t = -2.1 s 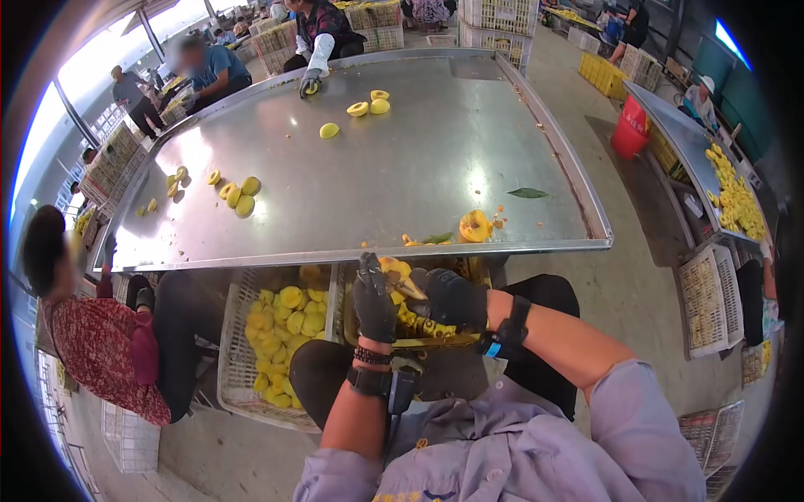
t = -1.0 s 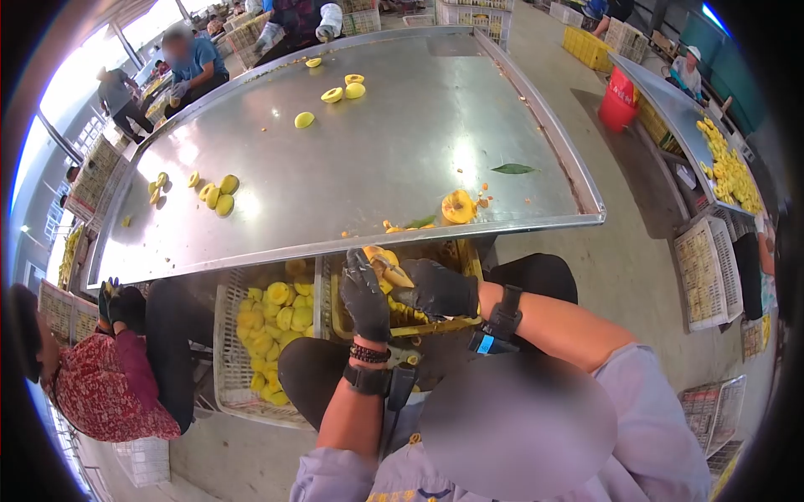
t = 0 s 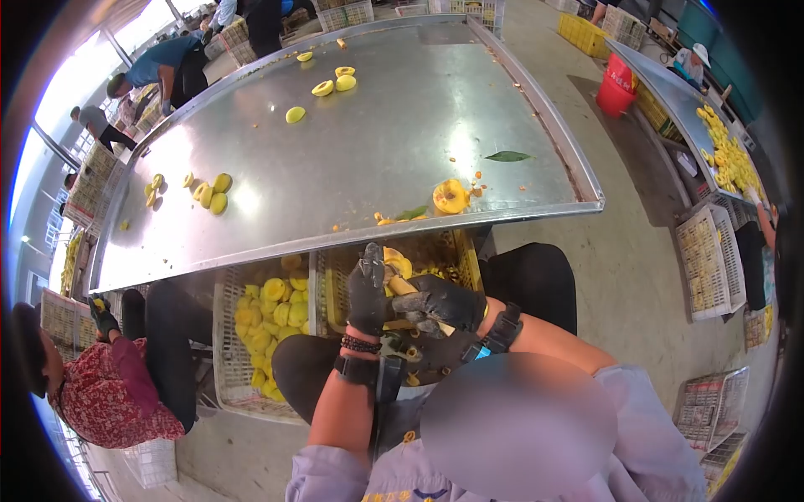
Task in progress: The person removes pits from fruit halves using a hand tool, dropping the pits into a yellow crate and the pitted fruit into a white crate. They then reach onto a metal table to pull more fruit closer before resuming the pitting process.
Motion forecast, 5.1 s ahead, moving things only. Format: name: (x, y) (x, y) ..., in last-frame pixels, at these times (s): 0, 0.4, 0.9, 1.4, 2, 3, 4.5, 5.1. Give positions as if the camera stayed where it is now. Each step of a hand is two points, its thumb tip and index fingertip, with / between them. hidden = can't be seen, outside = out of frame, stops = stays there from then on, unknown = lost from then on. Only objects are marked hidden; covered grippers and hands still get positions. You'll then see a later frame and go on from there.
wooden-handled pitting tool: (404, 289) (419, 279) (427, 272) (419, 268) (432, 303) (443, 299) (377, 261) (375, 280)
yellow peach half: (396, 265) (362, 273) (375, 270) (391, 276) hidden hidden hidden hidden
yellow peach half: (451, 197) (451, 197) (451, 197) (451, 197) (451, 197) (445, 187) (358, 263) (360, 273)
left hand: (380, 259)/(380, 245) (346, 262)/(353, 255) (383, 277)/(370, 251) (397, 282)/(388, 261) (292, 253)/(264, 247) (452, 192)/(445, 179) (349, 271)/(333, 247) (333, 274)/(338, 253)
right hand: (398, 302)/(394, 306) (413, 296)/(410, 300) (431, 287)/(431, 268) (435, 277)/(425, 260) (447, 316)/(441, 309) (459, 314)/(451, 300) (389, 281)/(390, 252) (394, 294)/(392, 276)

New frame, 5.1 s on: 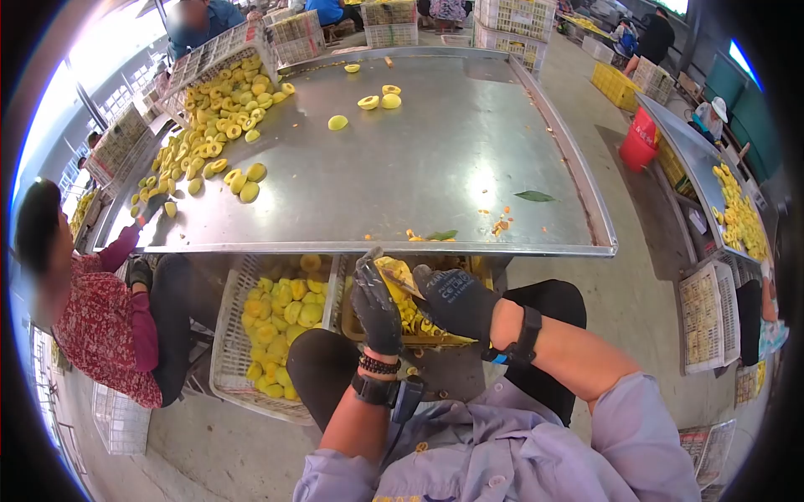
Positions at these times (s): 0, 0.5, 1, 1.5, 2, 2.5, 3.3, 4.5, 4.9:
wooden-handled pitting tool: (407, 284) (424, 292) (428, 295) (436, 296) (432, 301) (439, 304) (442, 300) (441, 310) (439, 313)
yellow peach half: (393, 275) (408, 281) (413, 281) (420, 282) (423, 285) (429, 287) (427, 281) (433, 295) (431, 293)
left hand: (371, 270)/(377, 252) (396, 277)/(392, 259) (400, 276)/(396, 258) (411, 271)/(411, 256) (412, 266)/(416, 262) (419, 273)/(422, 274) (422, 275)/(419, 261) (423, 278)/(423, 271) (423, 279)/(420, 271)
right hand: (424, 298)/(424, 283) (421, 312)/(427, 297) (432, 316)/(433, 301) (433, 317)/(434, 314) (430, 324)/(422, 309) (436, 320)/(433, 308) (440, 324)/(440, 326) (436, 332)/(435, 318) (440, 329)/(445, 314)

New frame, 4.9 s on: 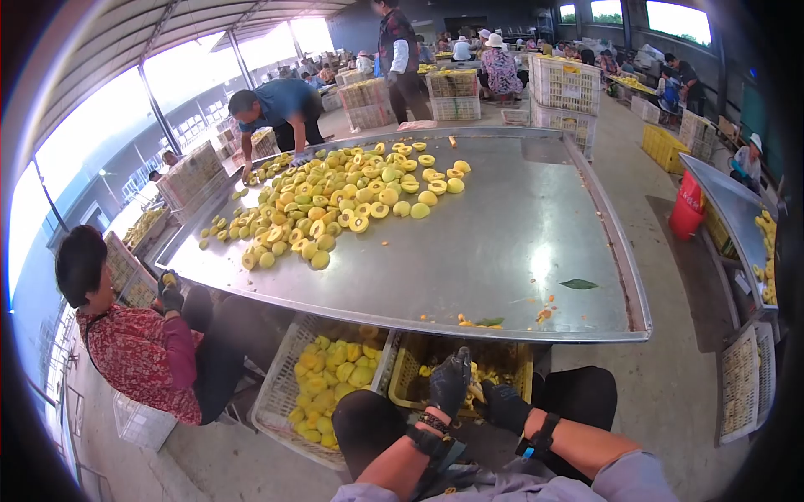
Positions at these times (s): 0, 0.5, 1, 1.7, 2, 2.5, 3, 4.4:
wooden-handled pitting tool: (477, 392) (479, 386) (483, 394) (494, 389) (483, 390) (495, 385) (493, 404) (482, 370)
yellow peach half: (472, 374) (475, 368) (475, 375) (482, 374) (472, 376) (451, 355) (453, 357) (465, 366)
left hand: (466, 361)/(465, 353) (469, 360)/(471, 352) (471, 372)/(472, 355) (482, 353)/(483, 360) (472, 372)/(478, 351) (465, 362)/(448, 342) (455, 362)/(447, 337) (457, 362)/(457, 343)
right hand: (476, 406)/(483, 393) (475, 404)/(469, 393) (482, 412)/(471, 399) (488, 403)/(476, 390) (479, 404)/(472, 396) (486, 394)/(492, 385) (488, 406)/(493, 400) (488, 384)/(489, 365)

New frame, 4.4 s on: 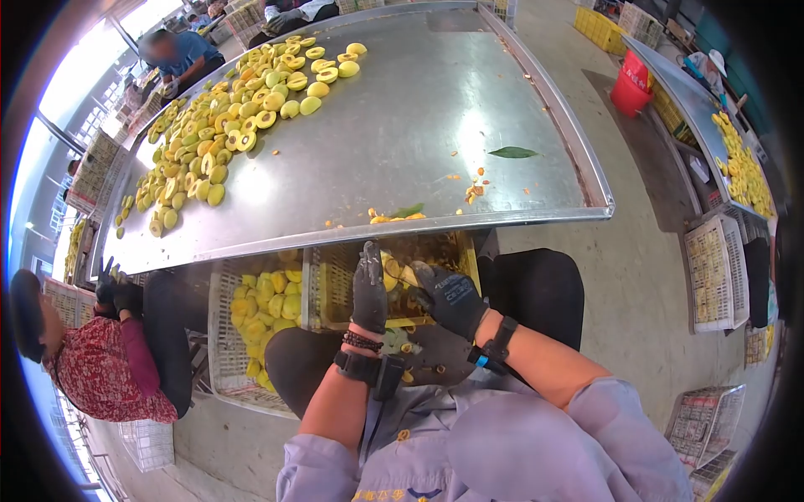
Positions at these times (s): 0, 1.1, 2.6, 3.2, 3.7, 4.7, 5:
wooden-handled pitting tool: (408, 275) (438, 272) (437, 266) (442, 306) (412, 270) (438, 267) (430, 280)
yellow peach half: (389, 271) (378, 273) (411, 271) (387, 270) (384, 270) (364, 270) (323, 262)
left hand: (380, 268)/(373, 246) (366, 257)/(369, 247) (410, 268)/(400, 249) (389, 271)/(376, 250) (390, 273)/(376, 254) (359, 261)/(356, 258) (309, 254)/(328, 244)
right hand: (420, 290)/(416, 266) (440, 284)/(437, 271) (432, 263)/(423, 264) (449, 314)/(442, 305) (430, 284)/(422, 263) (447, 278)/(444, 261) (434, 299)/(432, 291)

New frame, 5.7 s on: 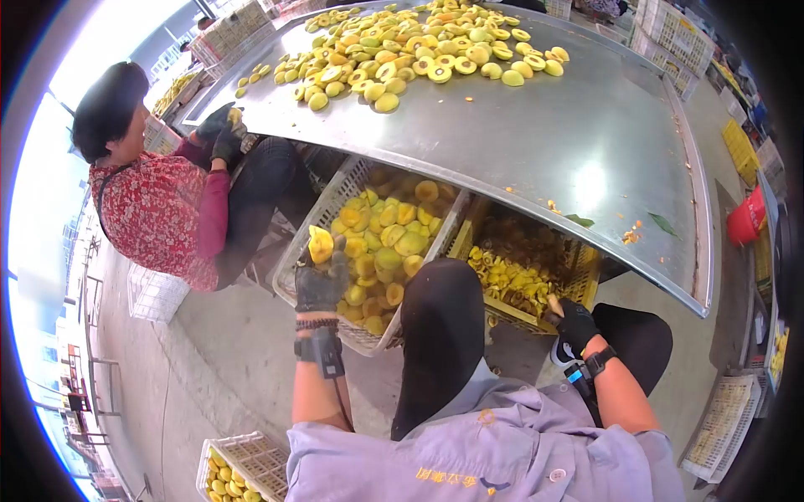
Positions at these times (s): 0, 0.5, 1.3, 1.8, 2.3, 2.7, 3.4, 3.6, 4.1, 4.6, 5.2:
wooden-handled pitting tool: (554, 305) (504, 248) (581, 276) (583, 284) (557, 305) (545, 309) (527, 297) (515, 311) (479, 287) (429, 255) (419, 275)
yellow peach half: (320, 245) (457, 231) (541, 255) (534, 257) (410, 215) hidden hidden hidden hidden hidden hidden
left hand: (325, 244)/(333, 233) (452, 247)/(462, 226) (534, 248)/(547, 260) (523, 258)/(522, 239) (409, 223)/(402, 206) (322, 271)/(317, 273) (373, 255)/(340, 243) (390, 245)/(358, 219) (402, 195)/(387, 183) (321, 309)/(306, 308) (312, 330)/(306, 324)
right hand: (548, 311)/(557, 305) (508, 270)/(516, 237) (581, 294)/(588, 272) (585, 299)/(592, 282) (554, 315)/(559, 302) (541, 318)/(550, 303) (532, 309)/(531, 292) (516, 321)/(514, 306) (521, 264)/(519, 251) (442, 245)/(427, 240) (423, 262)/(421, 262)

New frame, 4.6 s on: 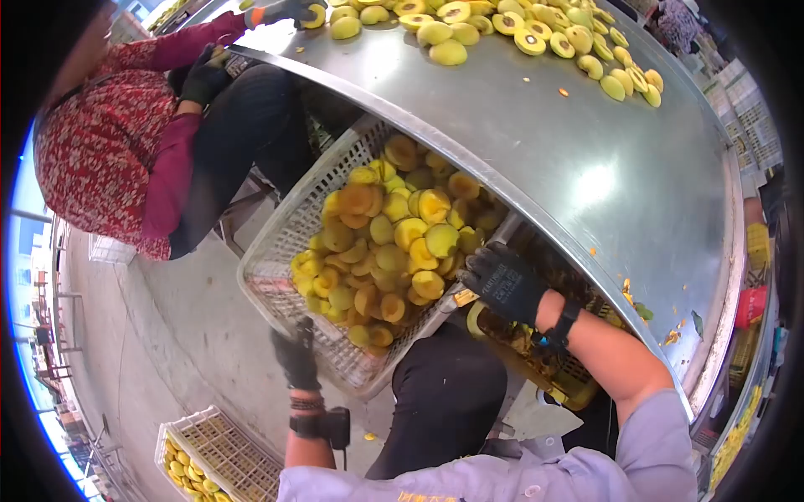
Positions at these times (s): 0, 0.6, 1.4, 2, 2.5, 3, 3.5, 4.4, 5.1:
wooden-handled pitting tool: (465, 296) (443, 317) (442, 152) (451, 164) (412, 232) (440, 244) (445, 242) (706, 405) (709, 332)
white crate of pitted peaches: (377, 251) (384, 260) (369, 265) stops
left hand: (303, 325)/(283, 318) (288, 342)/(281, 331) (266, 329)/(267, 327) (258, 336)/(260, 334) (299, 295)/(284, 279) (386, 242)/(373, 216) (406, 289)/(395, 263) (345, 318)/(324, 291) (555, 94)/(545, 80)
right hand: (484, 287)/(466, 274) (454, 301)/(450, 298) (451, 170)/(452, 154) (450, 171)/(453, 159) (420, 246)/(410, 224) (441, 246)/(446, 236) (455, 249)/(448, 238) (702, 403)/(714, 390) (706, 348)/(714, 325)

